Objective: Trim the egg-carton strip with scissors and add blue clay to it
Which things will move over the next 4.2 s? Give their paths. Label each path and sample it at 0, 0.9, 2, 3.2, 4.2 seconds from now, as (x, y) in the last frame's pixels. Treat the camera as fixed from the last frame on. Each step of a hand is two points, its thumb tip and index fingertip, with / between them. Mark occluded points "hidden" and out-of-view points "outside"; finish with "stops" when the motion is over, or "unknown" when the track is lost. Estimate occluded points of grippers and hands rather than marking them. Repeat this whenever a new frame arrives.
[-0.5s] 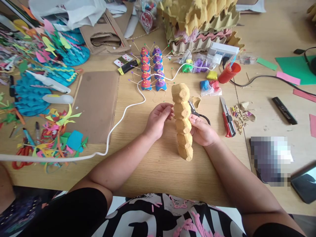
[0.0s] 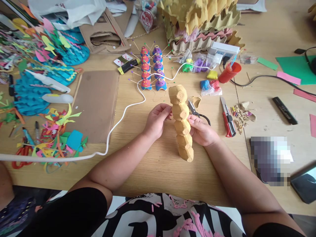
yellow egg-carton strip: (181, 122) (184, 121) hidden (169, 119) (169, 120)
black-handled scissors: (197, 115) (197, 115) (193, 113) (188, 122) (186, 124)
right hand: (188, 120)/(184, 120) (191, 119)/(186, 118) (195, 120)/(195, 114) (176, 126)/(182, 120) (176, 125)/(181, 123)

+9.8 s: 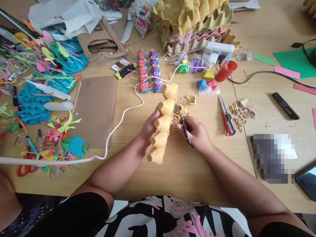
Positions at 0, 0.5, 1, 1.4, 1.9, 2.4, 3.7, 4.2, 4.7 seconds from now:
yellow egg-carton strip: (163, 124) (162, 123) (163, 124) (164, 126) (166, 128) (169, 129) (169, 129) (165, 125) (164, 124)
black-handled scissors: (184, 124) (188, 122) (187, 122) (186, 121) (190, 120) (188, 118) (192, 116) (187, 121) (185, 121)
left hand: (161, 103)/(167, 111) (160, 104)/(167, 109) (162, 102)/(166, 110) (164, 106)/(168, 110) (167, 108)/(169, 112) (168, 106)/(171, 112) (166, 107)/(169, 110) (163, 107)/(167, 108) (160, 104)/(166, 109)

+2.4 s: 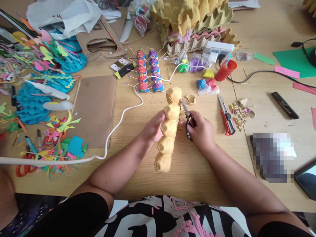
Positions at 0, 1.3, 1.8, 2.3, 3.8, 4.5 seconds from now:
yellow egg-carton strip: (169, 129) (169, 129) (165, 124) (164, 124) (157, 123) (151, 122)
left hand: (167, 105)/(170, 112) (165, 106)/(169, 109) (163, 107)/(167, 108) (159, 103)/(166, 108) (162, 107)/(159, 109) (159, 105)/(157, 111)

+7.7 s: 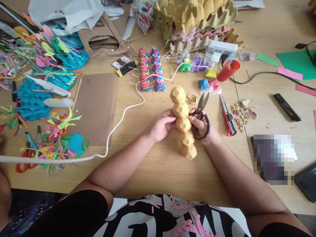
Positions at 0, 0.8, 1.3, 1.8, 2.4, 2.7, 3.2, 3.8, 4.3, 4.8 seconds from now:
yellow egg-carton strip: (183, 123) (187, 119) (187, 119) (187, 120) (187, 120) (187, 120) (183, 122) (180, 125) (170, 121) (169, 122)
black-handled scissors: (200, 116) (203, 114) (204, 114) (203, 114) (203, 114) (203, 114) (200, 115) (197, 116) (189, 123) (184, 122)
left hand: (177, 119)/(180, 111) (182, 120)/(181, 108) (182, 121)/(180, 109) (182, 124)/(180, 109) (182, 123)/(180, 109) (182, 124)/(181, 109) (176, 112)/(179, 110) (174, 109)/(179, 114) (164, 102)/(174, 106) (162, 103)/(174, 108)
right hand: (188, 116)/(191, 112) (194, 112)/(195, 110) (193, 113)/(195, 110) (193, 113)/(195, 110) (193, 113)/(195, 110) (193, 113)/(195, 110) (189, 117)/(191, 112) (185, 120)/(186, 116) (179, 124)/(183, 120) (180, 124)/(181, 118)

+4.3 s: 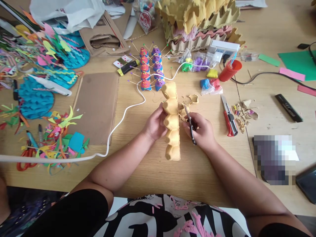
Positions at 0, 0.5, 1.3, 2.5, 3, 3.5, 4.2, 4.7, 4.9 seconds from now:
left hand: (165, 102)/(175, 106) (163, 102)/(175, 108) (164, 108)/(173, 99) (166, 108)/(172, 102) (165, 109)/(173, 101) (166, 108)/(171, 103) (167, 109)/(175, 101) (166, 109)/(170, 104) (166, 107)/(172, 103)

